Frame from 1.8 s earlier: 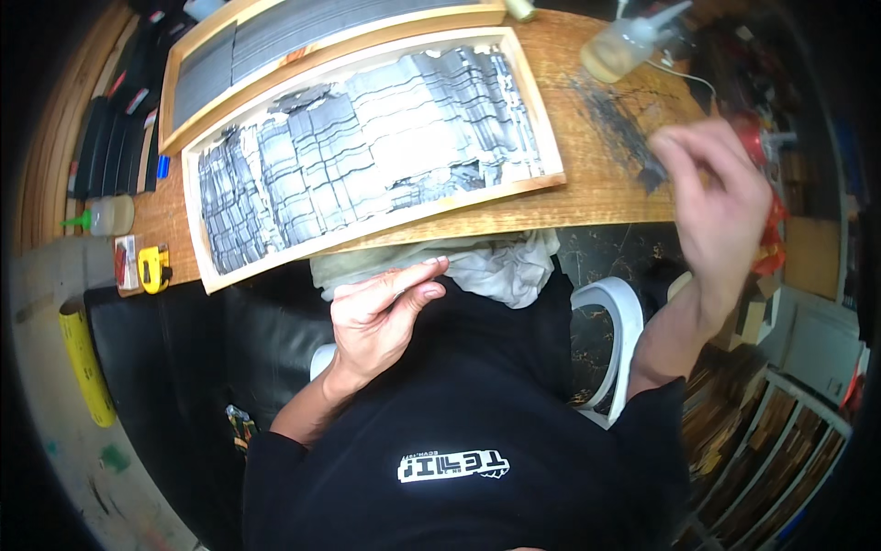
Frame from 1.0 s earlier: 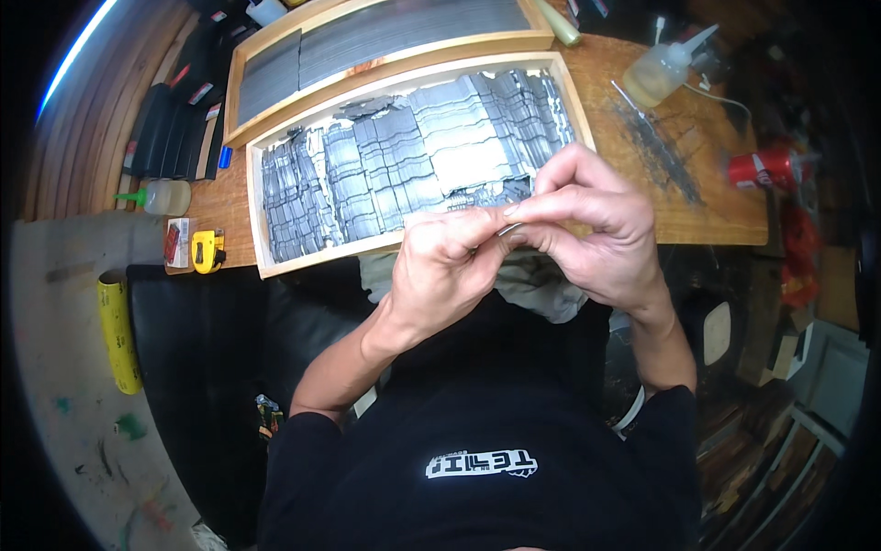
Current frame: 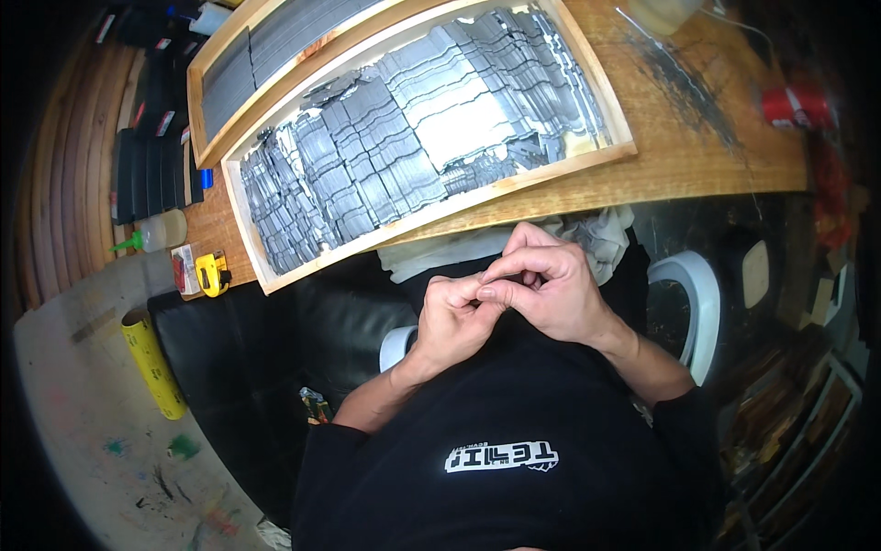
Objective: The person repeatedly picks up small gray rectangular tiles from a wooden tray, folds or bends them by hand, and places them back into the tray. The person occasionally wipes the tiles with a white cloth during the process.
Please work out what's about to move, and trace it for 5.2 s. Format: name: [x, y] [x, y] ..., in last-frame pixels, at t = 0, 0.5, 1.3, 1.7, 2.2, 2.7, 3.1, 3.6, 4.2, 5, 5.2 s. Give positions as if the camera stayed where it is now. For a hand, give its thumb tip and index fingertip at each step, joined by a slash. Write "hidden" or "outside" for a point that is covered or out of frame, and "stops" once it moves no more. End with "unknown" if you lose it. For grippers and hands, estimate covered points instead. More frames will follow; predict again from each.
gray ribbed tile strip (first bundle): [489, 285] [493, 288] [491, 296] [493, 301] [500, 296] [506, 300] [505, 296] [505, 297] [506, 294] [492, 278] [493, 261]
thin silver sliver: [640, 30] [640, 30] [640, 30] [640, 30] [640, 30] [640, 30] [640, 30] [640, 30] [640, 30] [649, 38] [540, 224]
left hand: [511, 289]/[518, 278] [508, 293]/[518, 279] [509, 295]/[510, 278] [513, 302]/[509, 295] [512, 295]/[513, 276] [519, 303]/[521, 284] [517, 301]/[517, 282] [518, 301]/[519, 283] [517, 298]/[519, 280] [514, 276]/[518, 260] [520, 260]/[523, 239]
right hand: [485, 289]/[482, 276] [490, 298]/[487, 284] [502, 297]/[491, 283] [500, 310]/[498, 297] [505, 299]/[495, 281] [511, 306]/[510, 290] [513, 305]/[510, 281] [517, 297]/[520, 287] [517, 290]/[521, 282] [698, 85]/[695, 80] [563, 238]/[562, 227]

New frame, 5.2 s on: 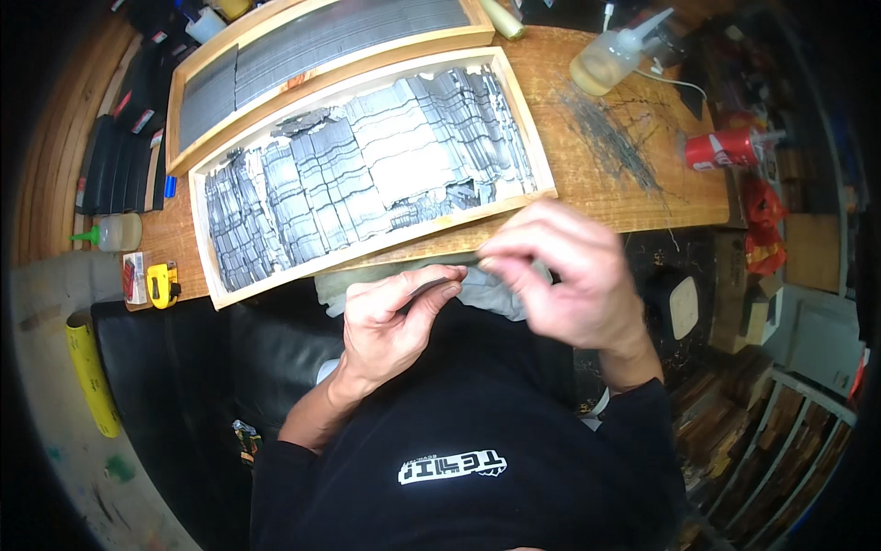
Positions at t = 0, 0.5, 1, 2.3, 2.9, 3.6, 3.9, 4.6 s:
gray ribbed tile strip (first bundle): [429, 288] [430, 259] [421, 319] [426, 324] [428, 318] [427, 320] [427, 319] [413, 306]
thin silver sliver: [471, 259] [437, 254] hidden hidden hidden hidden hidden hidden
left hand: [453, 288]/[456, 269] [441, 252]/[454, 232] [436, 320]/[433, 307] [437, 325]/[444, 311] [438, 327]/[446, 315] [440, 329]/[440, 322] [439, 329]/[441, 320] [419, 298]/[424, 290]
right hand: [491, 264]/[490, 254] [435, 263]/[426, 245] [425, 325]/[410, 308] [417, 331]/[415, 317] [423, 327]/[421, 312] [426, 329]/[422, 314] [425, 329]/[421, 313] [452, 342]/[455, 320]

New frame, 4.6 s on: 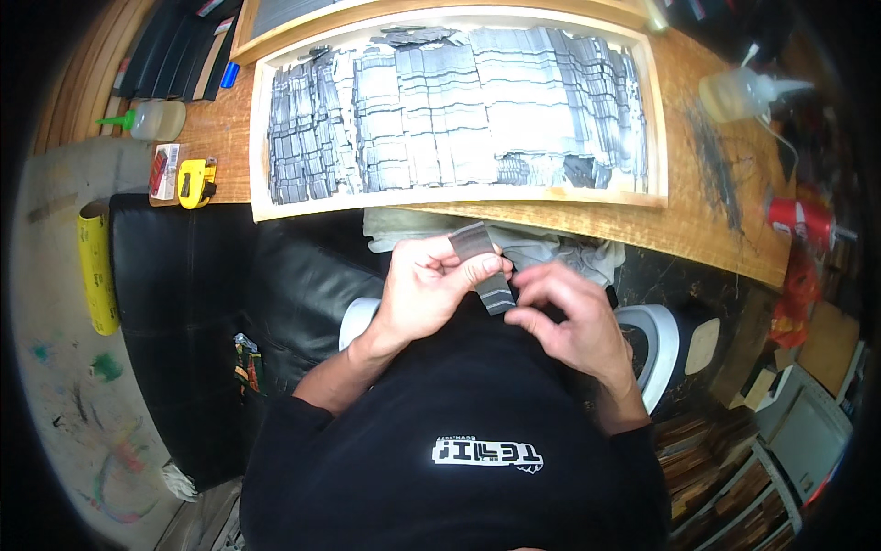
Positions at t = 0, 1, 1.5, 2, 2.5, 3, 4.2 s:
gray ribbed tile strip (first bundle): [483, 269] [553, 253] [547, 289] [544, 298] [549, 312] [544, 310] outside
left hand: [494, 263]/[498, 255] [537, 272]/[551, 245] [568, 275]/[581, 277] [564, 294]/[573, 297] [567, 304]/[579, 311] [565, 299]/[578, 303] [317, 98]/[334, 79]
right hand: [512, 318]/[522, 296] [529, 308]/[524, 302] [522, 361]/[522, 345] [605, 281]/[599, 271] [564, 271]/[553, 277] [559, 282]/[542, 264] outside

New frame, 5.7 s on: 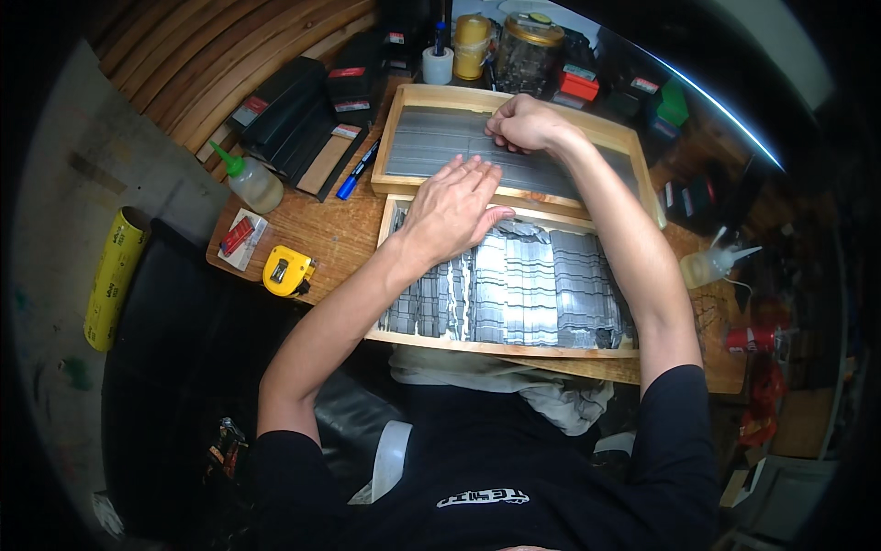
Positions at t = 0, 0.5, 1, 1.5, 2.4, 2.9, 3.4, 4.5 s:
gray ribbed tile strip (first bundle): [493, 135] [465, 130] hidden hidden hidden hidden hidden hidden
gray ribbed tile strip (second bundle): [490, 287] [490, 287] [490, 287] [490, 287] [493, 288] [507, 299] [443, 306] [462, 296]
left hand: [506, 211]/[494, 170] [506, 206]/[489, 178] [480, 169]/[462, 161] [508, 365]/[512, 340] [505, 352]/[507, 339] [505, 293]/[512, 279] [417, 270]/[431, 257] [453, 268]/[459, 251]
right hand: [488, 122]/[491, 137] [458, 114]/[457, 132] [549, 200]/[544, 203] [526, 239]/[513, 226] [482, 233]/[490, 235] [498, 260]/[491, 260] [493, 269]/[505, 277] [486, 294]/[490, 284]

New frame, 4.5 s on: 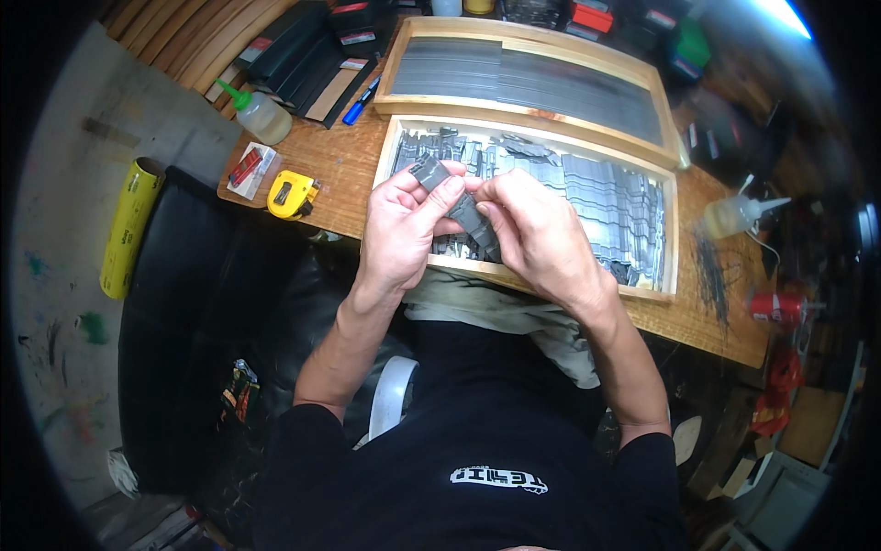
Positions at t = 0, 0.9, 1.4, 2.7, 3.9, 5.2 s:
gray ribbed tile strip (second bundle): [456, 204] [440, 211] [435, 214] [437, 205] [504, 180] [564, 370]
left hand: [451, 180]/[460, 165] [420, 173]/[431, 162] [413, 178]/[430, 162] [430, 167]/[444, 163] [489, 142]/[499, 140] [581, 357]/[583, 354]
right hand: [487, 209]/[491, 198] [503, 242]/[495, 223] [481, 288]/[474, 271] [494, 186]/[509, 200] [525, 223]/[541, 211] [537, 427]/[541, 413]

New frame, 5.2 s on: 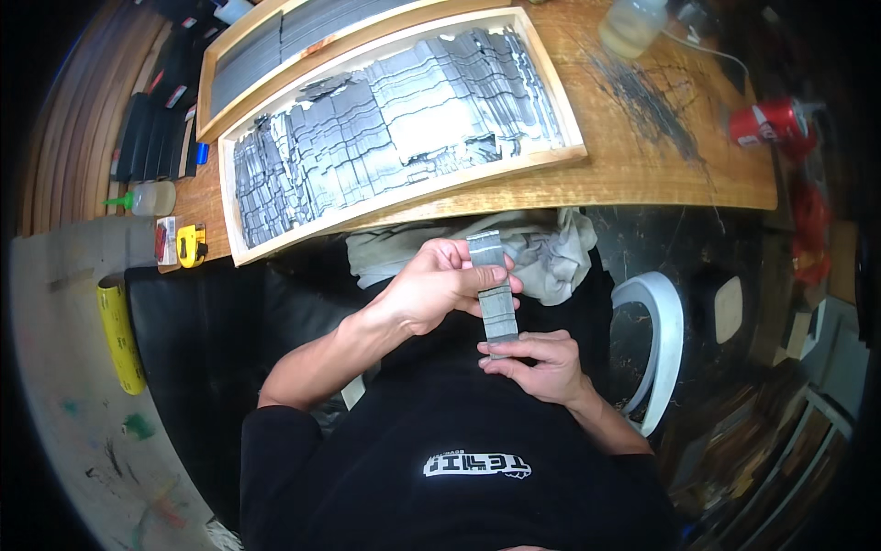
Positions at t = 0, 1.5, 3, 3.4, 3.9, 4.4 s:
gray ribbed tile strip (second bundle): [494, 291] [499, 299] [504, 313] [501, 309] [482, 290] [484, 270]
left hand: [503, 269]/[511, 263] [509, 282]/[517, 244] [519, 293]/[530, 266] [513, 290]/[524, 262] [487, 267]/[497, 249] [496, 264]/[506, 256]
right hand: [491, 365]/[487, 348] [666, 252]/[585, 224] [657, 231]/[574, 220] [651, 231]/[568, 230] [514, 343]/[533, 296] [506, 320]/[505, 309]

